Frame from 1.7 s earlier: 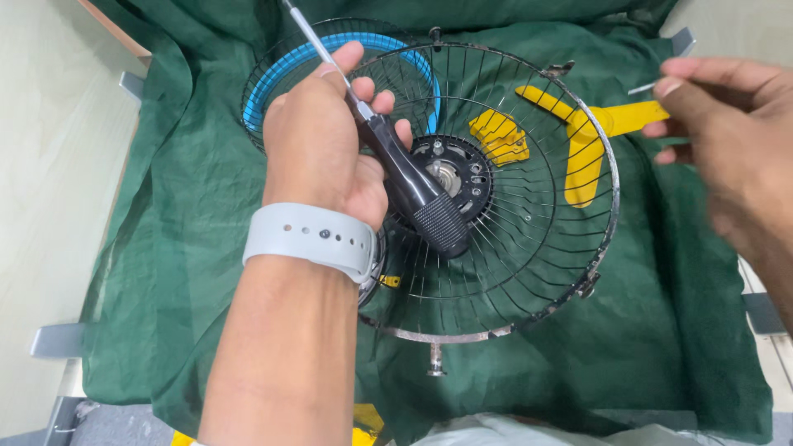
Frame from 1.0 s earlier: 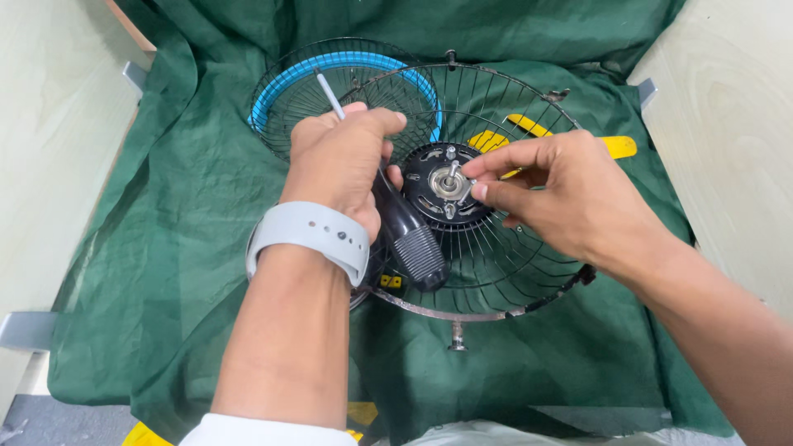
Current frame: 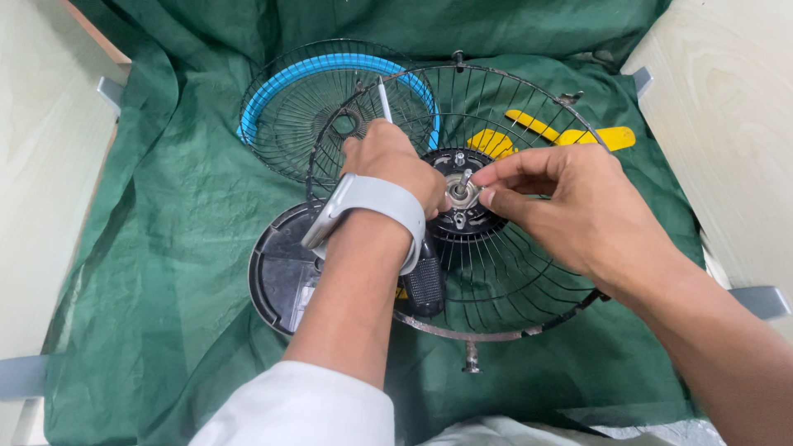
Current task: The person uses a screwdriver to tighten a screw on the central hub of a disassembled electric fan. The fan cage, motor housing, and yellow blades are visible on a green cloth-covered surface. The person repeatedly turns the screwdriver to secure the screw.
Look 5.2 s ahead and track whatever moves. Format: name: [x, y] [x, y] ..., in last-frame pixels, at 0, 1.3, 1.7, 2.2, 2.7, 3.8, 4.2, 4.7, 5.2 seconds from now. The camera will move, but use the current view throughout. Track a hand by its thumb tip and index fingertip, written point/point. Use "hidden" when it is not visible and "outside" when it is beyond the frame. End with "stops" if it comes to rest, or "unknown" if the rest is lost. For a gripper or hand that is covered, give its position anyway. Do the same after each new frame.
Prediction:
black-handled screwdriver: [418, 248] [419, 249] [403, 216] [405, 228] [401, 204] [550, 17] [529, 59] [507, 84] [498, 101]
small silver screw: [475, 188] [457, 214] [459, 213] [449, 216] [453, 210] hidden hidden [434, 211] [435, 215]
left hand: [444, 206]/[385, 148] [441, 199]/[394, 159] [419, 143]/[378, 135] [427, 170]/[391, 148] [405, 145]/[410, 152] [454, 199]/[423, 190] [438, 232]/[422, 198] [437, 227]/[425, 212] [440, 232]/[424, 212]
right hand: [488, 197]/[480, 185] [467, 217]/[459, 197] [473, 218]/[464, 195] [465, 221]/[459, 203] [466, 214]/[467, 197] outside [657, 1]/[602, 22] outside/[580, 11] [602, 8]/[550, 9]

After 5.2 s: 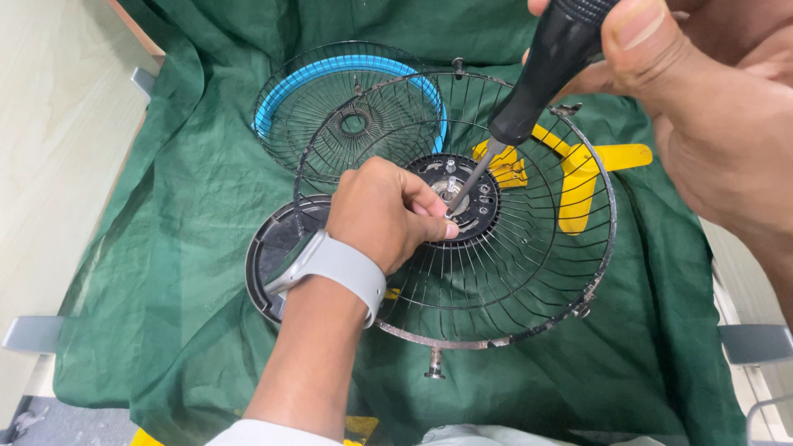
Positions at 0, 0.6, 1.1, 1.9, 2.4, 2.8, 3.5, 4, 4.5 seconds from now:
black-handled screwdriver: [518, 111] [476, 95] [482, 94] [479, 101] [471, 104] [468, 104] [474, 109] stops
right hand: [631, 24]/[577, 20] outside outside/[516, 4] outside/[513, 22] [523, 6]/[513, 21] [539, 1]/[535, 35] [540, 10]/[511, 25] outside/[507, 7] [557, 7]/outside

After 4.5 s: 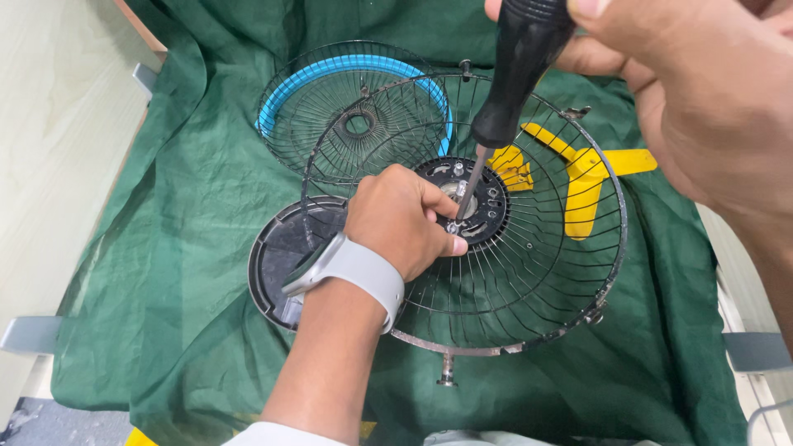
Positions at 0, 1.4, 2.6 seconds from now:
left hand: [464, 251]/[455, 205] [465, 254]/[454, 210] [464, 244]/[452, 222]
right hand: [582, 14]/[534, 2] outside [590, 3]/[575, 20]

